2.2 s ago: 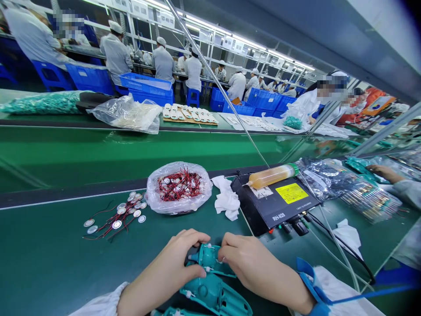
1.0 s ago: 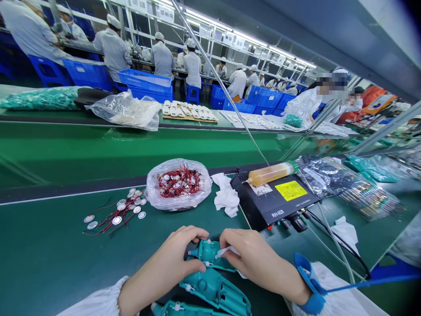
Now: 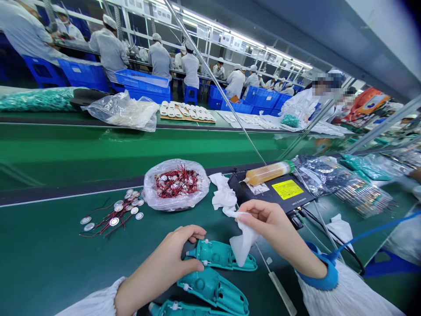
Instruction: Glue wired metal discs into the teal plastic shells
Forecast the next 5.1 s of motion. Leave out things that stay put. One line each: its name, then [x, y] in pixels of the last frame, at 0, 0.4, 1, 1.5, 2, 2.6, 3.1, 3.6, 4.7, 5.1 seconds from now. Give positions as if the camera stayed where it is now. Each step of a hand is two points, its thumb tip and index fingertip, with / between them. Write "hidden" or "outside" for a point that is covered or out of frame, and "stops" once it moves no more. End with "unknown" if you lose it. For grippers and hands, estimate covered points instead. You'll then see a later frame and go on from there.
white tissue: [243, 239] [243, 236] [207, 243] [201, 238] [210, 250] [248, 230] [221, 244] [219, 247] [216, 248] [227, 233]
left hand: [198, 268]/[207, 238] [202, 253]/[205, 228] [213, 243]/[202, 251] [207, 247]/[209, 230] [204, 245]/[225, 244] [195, 253]/[207, 230] [198, 267]/[208, 240] stops
right hand: [236, 217]/[237, 219] [240, 210]/[235, 214] [233, 212]/[230, 209] [228, 239]/[210, 232] [214, 242]/[213, 216] [255, 237]/[248, 234] [232, 254]/[219, 252] [227, 256]/[218, 255] [221, 252]/[217, 251] [228, 235]/[228, 232]

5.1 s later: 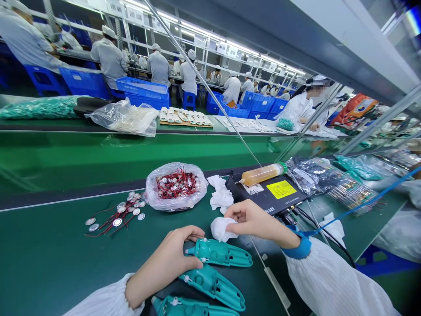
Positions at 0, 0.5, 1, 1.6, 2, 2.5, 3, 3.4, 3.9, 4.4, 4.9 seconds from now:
white tissue: [223, 229] [232, 204] [252, 188] [235, 201] [224, 202] [223, 217] stops
wired metal disc: hidden hidden hidden hidden hidden hidden hidden [214, 226] [218, 250] [215, 255] [214, 255]
left hand: [198, 264]/[206, 238] [199, 266]/[205, 239] [196, 268]/[204, 240] [197, 270]/[204, 240] [199, 271]/[205, 240] [169, 235]/[172, 238] [136, 209]/[137, 216] [216, 227]/[217, 230] [204, 253]/[211, 231] [202, 264]/[211, 243] [201, 265]/[211, 242]
right hand: [225, 232]/[225, 230] [238, 204]/[235, 204] [264, 186]/[260, 184] [238, 202]/[241, 199] [233, 209]/[229, 217] [236, 225]/[229, 226] [237, 229]/[232, 237] [210, 246]/[212, 227] [229, 245]/[227, 253] [226, 251]/[222, 256] [224, 257]/[219, 254]

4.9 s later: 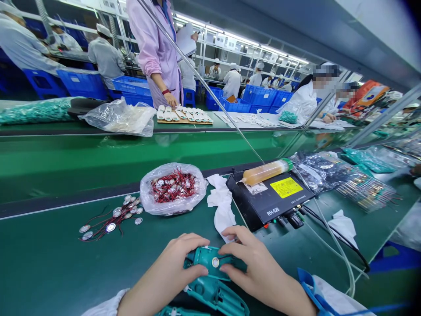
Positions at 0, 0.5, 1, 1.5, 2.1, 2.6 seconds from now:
teal plastic shell: [218, 264] [216, 264] [220, 263] [207, 165] [173, 157] [173, 157]
left hand: [202, 273]/[212, 247] [203, 273]/[212, 243] [204, 267]/[211, 241] [135, 226]/[142, 231] [134, 226]/[141, 228] [151, 233]/[159, 237]
right hand: [226, 263]/[221, 260] [227, 263]/[219, 270] [238, 278]/[223, 260] [210, 176]/[216, 170] [167, 168]/[174, 174] [215, 283]/[210, 263]

